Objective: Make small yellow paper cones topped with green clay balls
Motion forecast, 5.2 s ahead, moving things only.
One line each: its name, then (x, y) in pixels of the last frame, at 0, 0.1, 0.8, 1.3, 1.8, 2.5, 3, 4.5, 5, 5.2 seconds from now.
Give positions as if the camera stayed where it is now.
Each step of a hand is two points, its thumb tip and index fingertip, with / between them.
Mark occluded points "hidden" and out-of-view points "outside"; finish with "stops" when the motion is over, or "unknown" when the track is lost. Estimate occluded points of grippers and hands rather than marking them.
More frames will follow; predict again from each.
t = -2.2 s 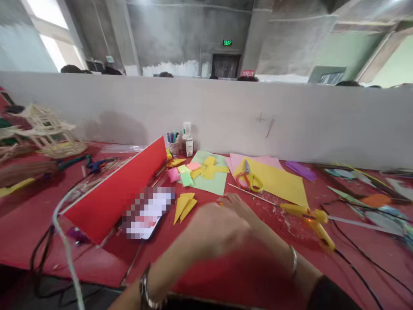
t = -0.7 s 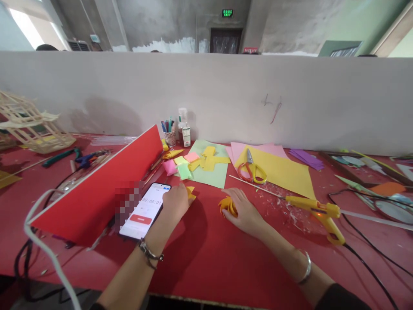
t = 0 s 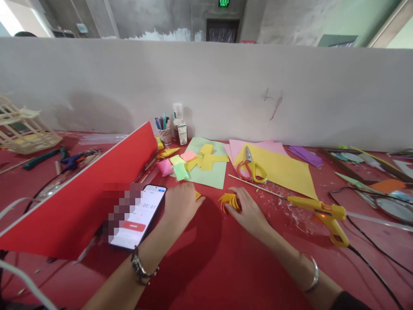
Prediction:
yellow paper cone: (197, 195) (201, 197) (218, 221) (219, 217) (220, 220) (230, 202) (231, 205) (228, 203) stops
left hand: (200, 196)/(189, 194) (204, 197)/(195, 191) (219, 214)/(230, 195) (229, 224)/(213, 216) (229, 226)/(214, 215) (219, 208)/(205, 213) (217, 206)/(207, 214) (213, 194)/(212, 196) (208, 191)/(213, 197) (211, 193)/(216, 195)
right hand: (229, 203)/(227, 192) (228, 203)/(227, 191) (214, 231)/(210, 225) (221, 223)/(222, 227) (217, 236)/(210, 224) (235, 200)/(231, 223) (225, 217)/(223, 215) (230, 207)/(217, 221) (233, 205)/(229, 230) (234, 204)/(226, 225)

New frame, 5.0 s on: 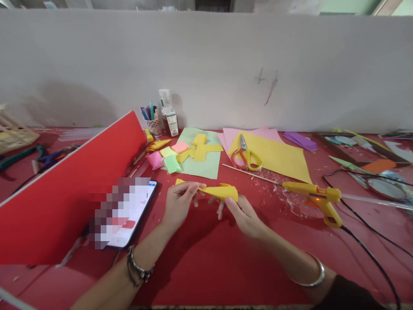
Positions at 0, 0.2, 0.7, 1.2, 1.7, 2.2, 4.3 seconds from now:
yellow paper cone: (221, 192) (223, 191) (223, 191) (222, 191) (221, 195) (213, 206) (181, 192)
left hand: (199, 182)/(206, 188) (202, 184)/(208, 186) (204, 185)/(209, 185) (200, 183)/(206, 187) (216, 202)/(211, 179) (221, 212)/(213, 202) (182, 194)/(177, 203)
right hand: (226, 195)/(223, 221) (227, 194)/(220, 216) (226, 195)/(221, 218) (226, 195)/(223, 219) (225, 200)/(222, 213) (213, 215)/(216, 215) unknown

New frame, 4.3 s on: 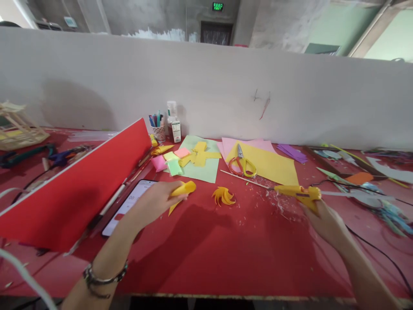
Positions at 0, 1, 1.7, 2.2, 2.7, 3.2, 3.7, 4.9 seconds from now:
yellow paper cone: (184, 189) (200, 195) (204, 201) (203, 200) (203, 198) stops
yellow hot glue gun: hidden (251, 184) (249, 190) (249, 191) (248, 191) (247, 192) stops
left hand: (185, 191)/(180, 199) (200, 199)/(199, 195) (200, 201)/(199, 196) (198, 199)/(197, 195) (198, 197)/(196, 194) (198, 193)/(195, 192) (198, 190)/(196, 192) (197, 188)/(196, 192)

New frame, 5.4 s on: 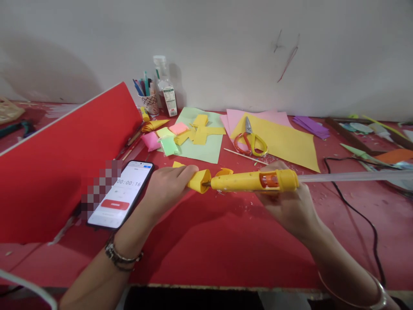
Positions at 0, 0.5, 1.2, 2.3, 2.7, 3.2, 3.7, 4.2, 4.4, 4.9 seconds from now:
yellow paper cone: (199, 181) (198, 180) (205, 179) (202, 173) (202, 173) (202, 176) stops
yellow hot glue gun: (258, 181) (260, 182) (272, 176) (266, 173) (263, 174) (264, 178) (271, 178) (269, 179) stops
left hand: (192, 173)/(193, 175) (195, 175)/(196, 174) (206, 188)/(204, 174) (201, 180)/(199, 170) (201, 182)/(198, 169) (203, 185)/(197, 171) (206, 190)/(195, 177) stops
right hand: (258, 182)/(258, 184) (256, 184)/(259, 185) (260, 176)/(271, 179) (267, 178)/(265, 179) (264, 180)/(263, 178) (255, 182)/(262, 178) (261, 178)/(270, 183) (263, 180)/(270, 184) (264, 180)/(271, 185) (265, 182)/(274, 186)

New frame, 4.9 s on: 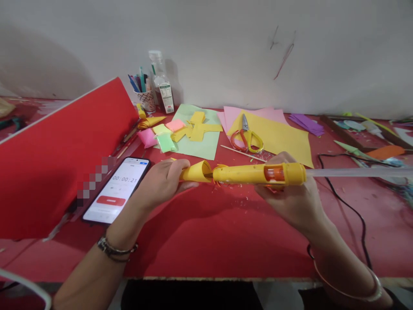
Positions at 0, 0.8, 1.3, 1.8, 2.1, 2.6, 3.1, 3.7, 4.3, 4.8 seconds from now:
yellow paper cone: (197, 172) (199, 178) (199, 176) (201, 178) (198, 176) (198, 177) (190, 172) (120, 156) (173, 172) (181, 181)
yellow hot glue gun: (262, 175) (266, 176) (275, 180) (266, 179) (262, 178) (262, 176) (266, 172) (272, 168) (302, 170) (286, 186)
left hand: (200, 185)/(191, 171) (199, 178)/(189, 173) (192, 173)/(189, 172) (187, 172)/(189, 174) (187, 170)/(187, 172) (187, 167)/(187, 171) (180, 167)/(177, 167) (124, 164)/(125, 171) (183, 159)/(173, 166) (188, 166)/(181, 171)
right hand: (259, 176)/(267, 180) (256, 179)/(267, 180) (256, 175)/(273, 182) (256, 174)/(270, 185) (255, 176)/(268, 185) (258, 178)/(264, 181) (255, 175)/(266, 177) (263, 171)/(272, 171) (269, 171)/(286, 174) (253, 183)/(270, 186)

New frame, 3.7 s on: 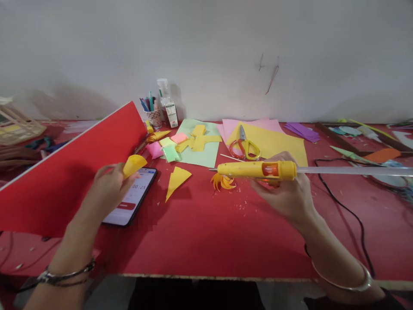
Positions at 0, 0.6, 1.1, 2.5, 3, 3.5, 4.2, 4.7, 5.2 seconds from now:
yellow paper cone: (134, 165) (177, 177) (184, 185) (193, 185) (193, 183) (191, 178) (190, 193) (188, 191) (191, 197)
yellow hot glue gun: (260, 171) (278, 167) (258, 177) (241, 181) (245, 183) (264, 159) (309, 184) stops
left hand: (137, 171)/(137, 178) (185, 166)/(177, 172) (190, 172)/(184, 176) (191, 174)/(187, 178) (188, 175)/(188, 177) (185, 177)/(185, 177) (178, 197)/(183, 194) (177, 196)/(178, 194) (178, 201)/(180, 200)
right hand: (253, 174)/(260, 173) (258, 173)/(270, 175) (244, 184)/(257, 185) (247, 185)/(250, 189) (253, 179)/(253, 185) (256, 167)/(263, 166) (307, 195)/(310, 194) (316, 207)/(321, 206) (235, 183)/(221, 174)

